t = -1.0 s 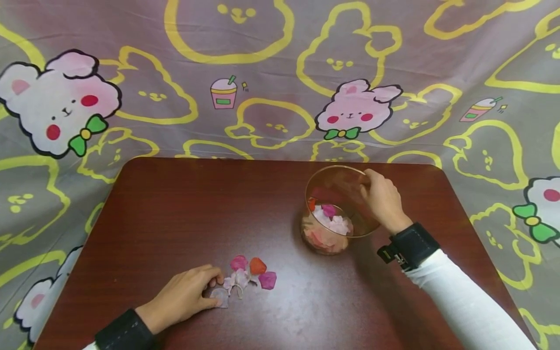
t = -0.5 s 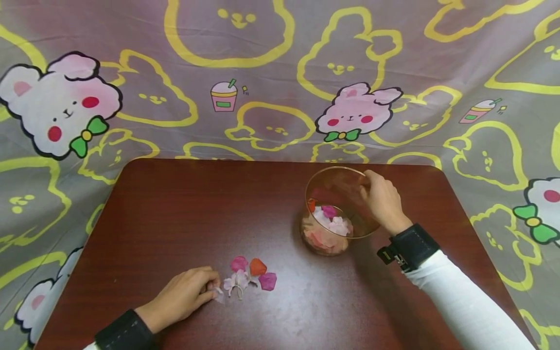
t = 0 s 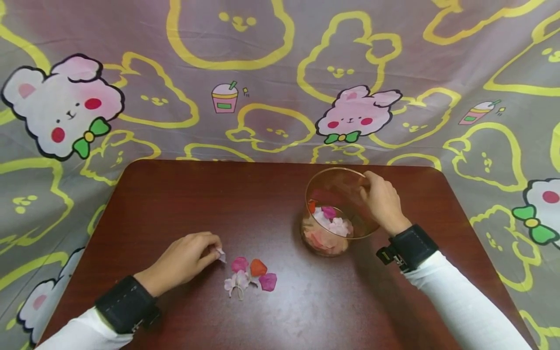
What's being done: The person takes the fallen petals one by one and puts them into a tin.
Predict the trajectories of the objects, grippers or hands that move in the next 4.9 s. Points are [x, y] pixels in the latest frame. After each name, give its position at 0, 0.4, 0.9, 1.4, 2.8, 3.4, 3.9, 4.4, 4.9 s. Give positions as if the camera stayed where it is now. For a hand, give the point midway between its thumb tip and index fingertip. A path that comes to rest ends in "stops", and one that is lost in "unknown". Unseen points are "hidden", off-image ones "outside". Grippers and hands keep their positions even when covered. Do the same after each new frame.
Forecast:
pale lilac petal: [221, 257] [230, 213] [286, 194] [333, 201] hidden hidden hidden hidden hidden
pale pink blossom cluster: [238, 283] [238, 283] [238, 283] [238, 283] [238, 283] [238, 283] [246, 287] [246, 282] [254, 254]
left hand: [211, 251] [221, 212] [274, 193] [318, 199] [253, 208] [237, 271] [233, 281] [233, 271] [240, 244]

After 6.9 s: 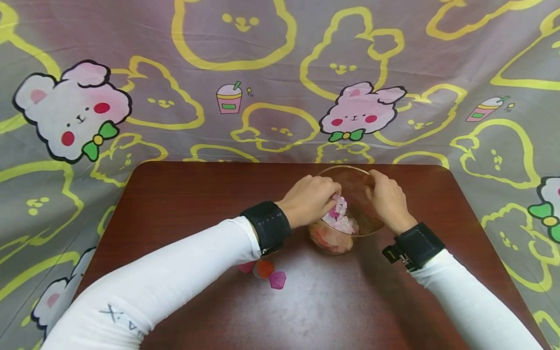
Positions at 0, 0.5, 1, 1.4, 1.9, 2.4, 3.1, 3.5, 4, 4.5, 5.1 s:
bright pink petal: [247, 266] [247, 266] [247, 266] [247, 266] [245, 266] [247, 267] [255, 222] [279, 188] [319, 183] [338, 201] hidden
left hand: [323, 198] [320, 200] [272, 205] [246, 242] [235, 261] [235, 263] [244, 221] [265, 189] [304, 185] [321, 202] [319, 201]

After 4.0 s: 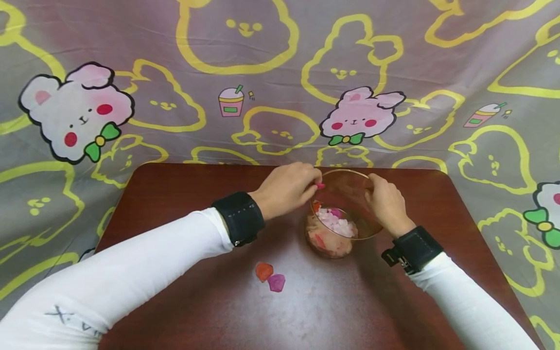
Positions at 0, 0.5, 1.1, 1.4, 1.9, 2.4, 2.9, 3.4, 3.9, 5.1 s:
bright pink petal: [320, 186] [338, 204] hidden hidden hidden hidden hidden hidden hidden hidden
orange petal: [264, 271] [264, 271] [264, 271] [264, 271] [264, 271] [264, 271] [263, 273] [260, 267] [263, 241] [334, 204]
left hand: [305, 187] [321, 204] [319, 204] [295, 187] [250, 222] [250, 262] [247, 268] [246, 263] [248, 238] [317, 198]

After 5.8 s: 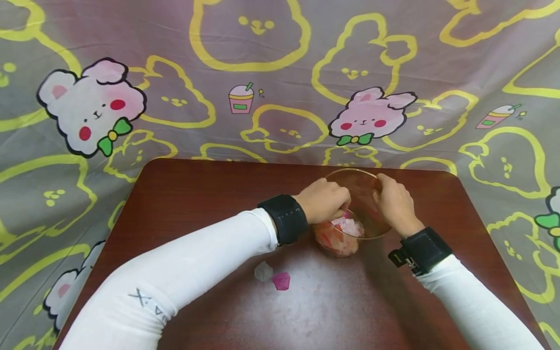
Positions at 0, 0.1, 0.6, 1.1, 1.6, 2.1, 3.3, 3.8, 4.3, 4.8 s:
translucent white petal: [263, 272] [263, 272] [263, 272] [263, 272] [263, 272] [265, 271] [272, 217] [287, 178] [324, 183] [334, 197]
left hand: [329, 211] [330, 208] [310, 190] [265, 204] [254, 247] [252, 263] [254, 214] [270, 177] [307, 181] [315, 194]

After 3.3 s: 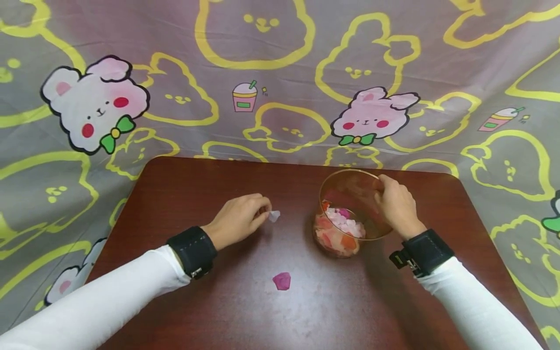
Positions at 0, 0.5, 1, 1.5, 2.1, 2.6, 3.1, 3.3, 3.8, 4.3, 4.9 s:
translucent white petal: [274, 216] [290, 177] [327, 182] [337, 196] hidden hidden hidden hidden hidden hidden hidden
left hand: [257, 213] [273, 176] [309, 180] [317, 193] [322, 192] [304, 183] [261, 195] [253, 201] [255, 238] [271, 274] [268, 269]

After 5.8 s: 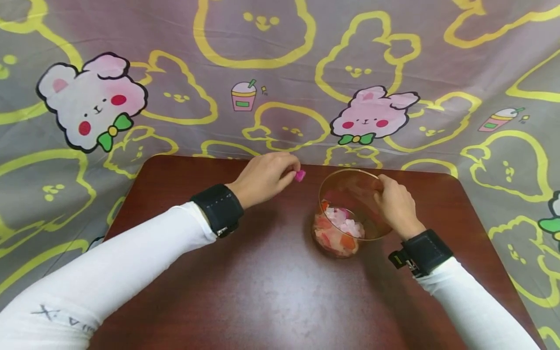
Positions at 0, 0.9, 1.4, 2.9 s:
magenta petal: [299, 176] [343, 207] hidden hidden
left hand: [284, 174] [329, 202] [331, 201] [250, 207]

